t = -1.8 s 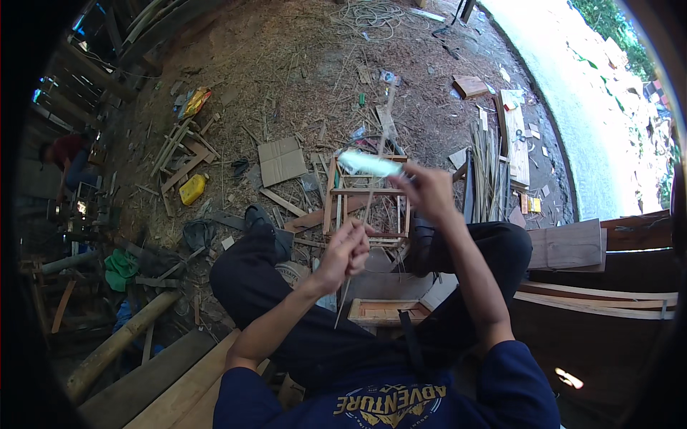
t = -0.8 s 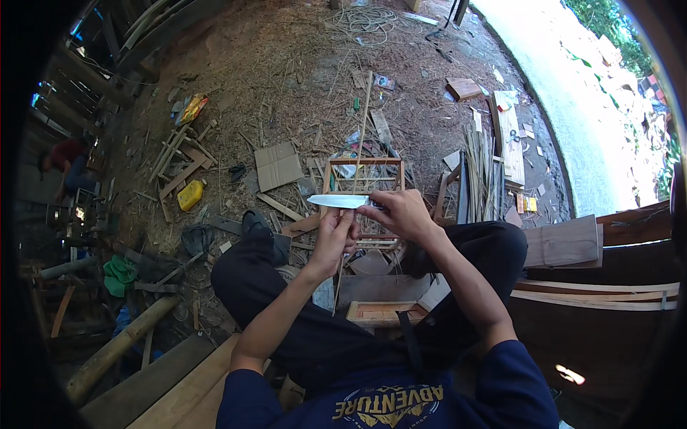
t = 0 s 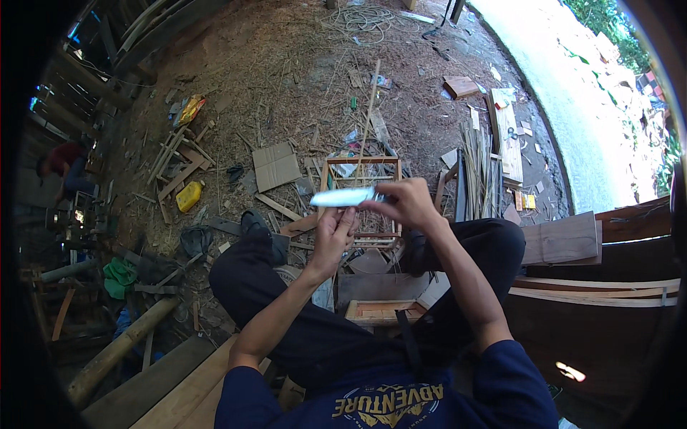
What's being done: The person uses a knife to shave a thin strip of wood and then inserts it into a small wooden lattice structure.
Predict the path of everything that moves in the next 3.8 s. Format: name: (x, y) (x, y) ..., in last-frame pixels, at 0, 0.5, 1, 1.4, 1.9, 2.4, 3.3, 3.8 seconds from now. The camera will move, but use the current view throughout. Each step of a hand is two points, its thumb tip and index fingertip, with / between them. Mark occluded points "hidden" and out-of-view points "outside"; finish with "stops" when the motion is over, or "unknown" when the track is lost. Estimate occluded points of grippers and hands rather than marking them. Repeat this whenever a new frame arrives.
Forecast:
knife with shiny blade and dark handle: (356, 196) (363, 180) (360, 185) (337, 214) (349, 203) (342, 204) (347, 210) (348, 208)
left hand: (352, 212)/(357, 216) (344, 211)/(353, 208) (345, 210)/(357, 210) (339, 214)/(346, 219) (345, 220)/(349, 229) (344, 219)/(348, 228) (349, 221)/(350, 230) (350, 219)/(353, 226)
right hand: (368, 200)/(379, 190) (373, 189)/(387, 184) (367, 195)/(383, 194) (347, 223)/(367, 219) (357, 213)/(373, 207) (353, 212)/(371, 209) (354, 220)/(372, 210) (357, 217)/(375, 207)

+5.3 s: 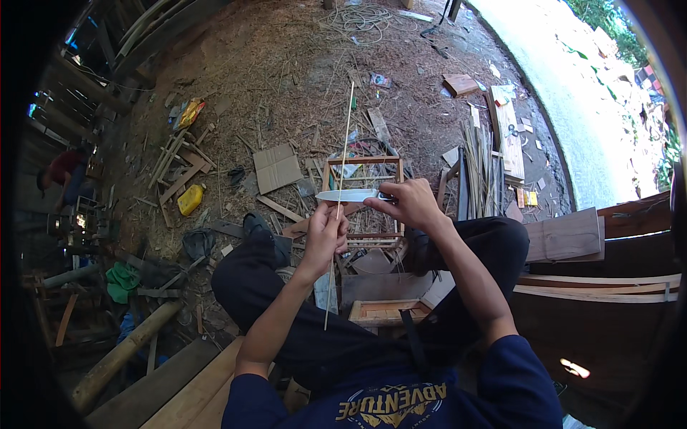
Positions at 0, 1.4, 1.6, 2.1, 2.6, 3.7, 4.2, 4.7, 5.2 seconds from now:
knife with shiny blade and dark handle: (361, 195) (378, 168) (357, 191) (345, 207) (382, 164) (337, 205) (386, 153) (361, 167) (376, 189)
thin wooden strip: (338, 208) (344, 223) (330, 242) (332, 244) (336, 246) (336, 267) (337, 270) (339, 273) (353, 266)
left hand: (340, 206)/(345, 207) (341, 216)/(356, 222) (333, 209)/(350, 213) (337, 210)/(345, 218) (341, 218)/(349, 229) (335, 213)/(343, 222) (337, 211)/(345, 223) (336, 202)/(345, 212) (354, 213)/(367, 219)
right hand: (367, 203)/(392, 202) (384, 179)/(403, 181) (365, 200)/(382, 195) (355, 214)/(375, 209) (386, 179)/(405, 179) (346, 215)/(365, 209) (394, 161)/(410, 170) (363, 181)/(382, 185) (360, 195)/(366, 200)

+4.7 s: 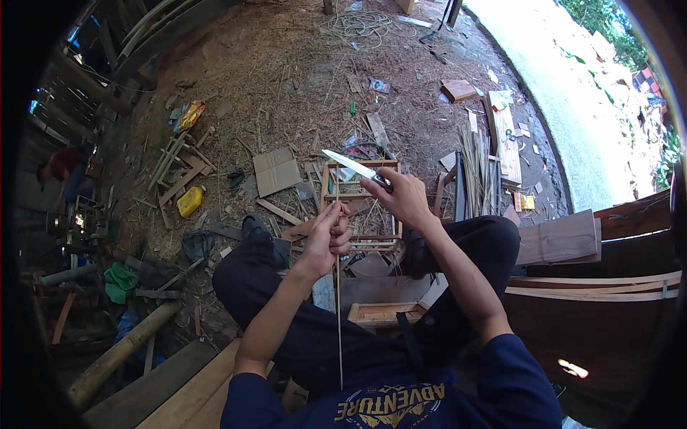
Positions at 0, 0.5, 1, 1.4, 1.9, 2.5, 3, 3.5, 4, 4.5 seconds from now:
knife with shiny blade and dark handle: (361, 169) (375, 192) (360, 172) (337, 206) (339, 212) (404, 145) (334, 207) (339, 212) (343, 213) (346, 210)
thin wooden strip: (338, 273) (353, 267) (345, 243) (338, 233) (335, 237) (333, 245) (334, 238) stops
left hand: (336, 204)/(345, 213) (354, 215)/(366, 220) (348, 213)/(354, 217) (338, 210)/(343, 213) (340, 216)/(344, 224) (339, 223)/(344, 228) (337, 214)/(343, 218) (340, 215)/(344, 228) (342, 217)/(350, 226) (343, 216)/(352, 222)
right hand: (363, 183)/(381, 187) (360, 197)/(365, 203) (367, 191)/(377, 186) (348, 217)/(359, 210) (348, 219)/(366, 215) (411, 159)/(419, 164) (345, 215)/(357, 211) (350, 220)/(359, 213) (354, 219)/(363, 208) (359, 211)/(369, 201)

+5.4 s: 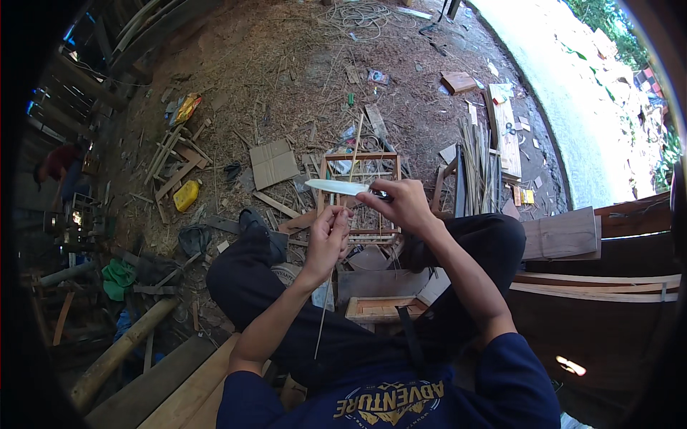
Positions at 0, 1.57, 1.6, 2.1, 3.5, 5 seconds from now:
knife with shiny blade and dark handle: (351, 189) (370, 175) (370, 175) (369, 181) (355, 197) (375, 162)
thin wooden strip: (339, 234) (332, 242) (332, 242) (333, 239) (330, 257) (321, 261)
left hand: (343, 211)/(351, 217) (337, 214)/(345, 223) (336, 214)/(344, 223) (337, 207)/(347, 208) (345, 216)/(349, 229) (338, 215)/(342, 230)
right hand: (362, 198)/(374, 193) (378, 182)/(398, 183) (378, 182)/(396, 185) (374, 185)/(387, 190) (365, 205)/(379, 195) (382, 176)/(396, 177)

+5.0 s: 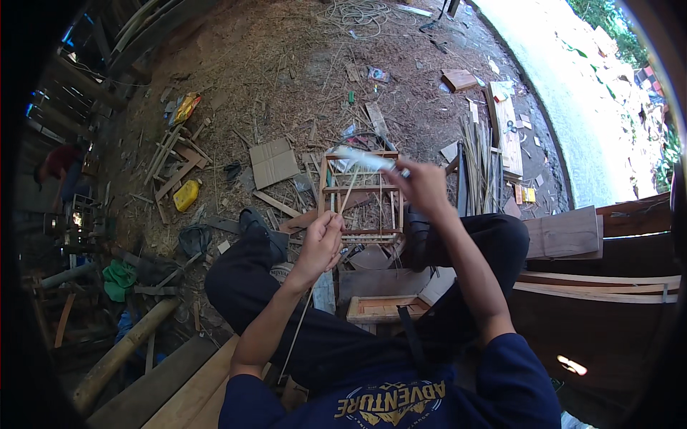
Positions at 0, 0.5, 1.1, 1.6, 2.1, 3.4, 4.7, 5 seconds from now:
knife with shiny blade and dark handle: (376, 162) (370, 166) (345, 205) (340, 214) (346, 219) (363, 192) (392, 150) (344, 192)
thin wooden strip: (322, 263) (324, 255) (334, 244) (343, 240) (345, 241) (340, 257) (338, 267) (339, 260)
left hand: (338, 216)/(343, 231) (332, 205)/(344, 212) (336, 208)/(345, 216) (343, 215)/(349, 224) (347, 222)/(354, 227) (338, 214)/(347, 220) (341, 222)/(349, 226) (339, 213)/(350, 215)
right hand: (383, 176)/(397, 177) (379, 179)/(394, 180) (357, 215)/(367, 203) (353, 224)/(363, 212) (358, 226)/(372, 213) (371, 200)/(394, 196) (400, 162)/(414, 167) (362, 200)/(367, 192)

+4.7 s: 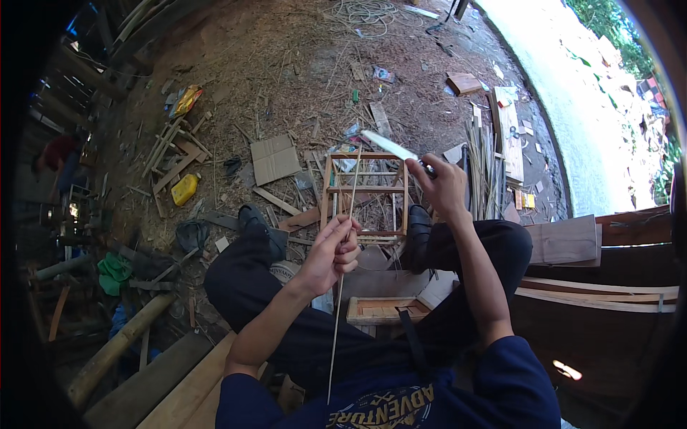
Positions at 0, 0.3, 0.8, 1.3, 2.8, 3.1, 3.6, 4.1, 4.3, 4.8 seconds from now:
knife with shiny blade and dark handle: (399, 151) (350, 192) (347, 204) (354, 213) (389, 198) (353, 243) (368, 221) (351, 244) (359, 239) (388, 205)
thin wooden strip: (342, 268) (343, 261) (349, 259) (351, 253) (349, 287) (353, 284) (349, 287) (352, 284) (355, 284) (350, 288)
left hand: (346, 222)/(354, 227) (345, 213)/(355, 216) (351, 210)/(356, 216) (355, 218)/(362, 221) (353, 250)/(362, 257) (355, 250)/(363, 258) (348, 246)/(359, 254) (353, 246)/(359, 256) (356, 245)/(364, 254) (350, 249)/(359, 257)
right hand: (407, 164)/(421, 169) (368, 201)/(374, 193) (361, 214)/(370, 203) (366, 220)/(377, 206) (396, 209)/(414, 208) (373, 237)/(390, 228) (378, 230)/(394, 224) (362, 251)/(379, 239) (370, 243)/(387, 232) (398, 213)/(413, 210)

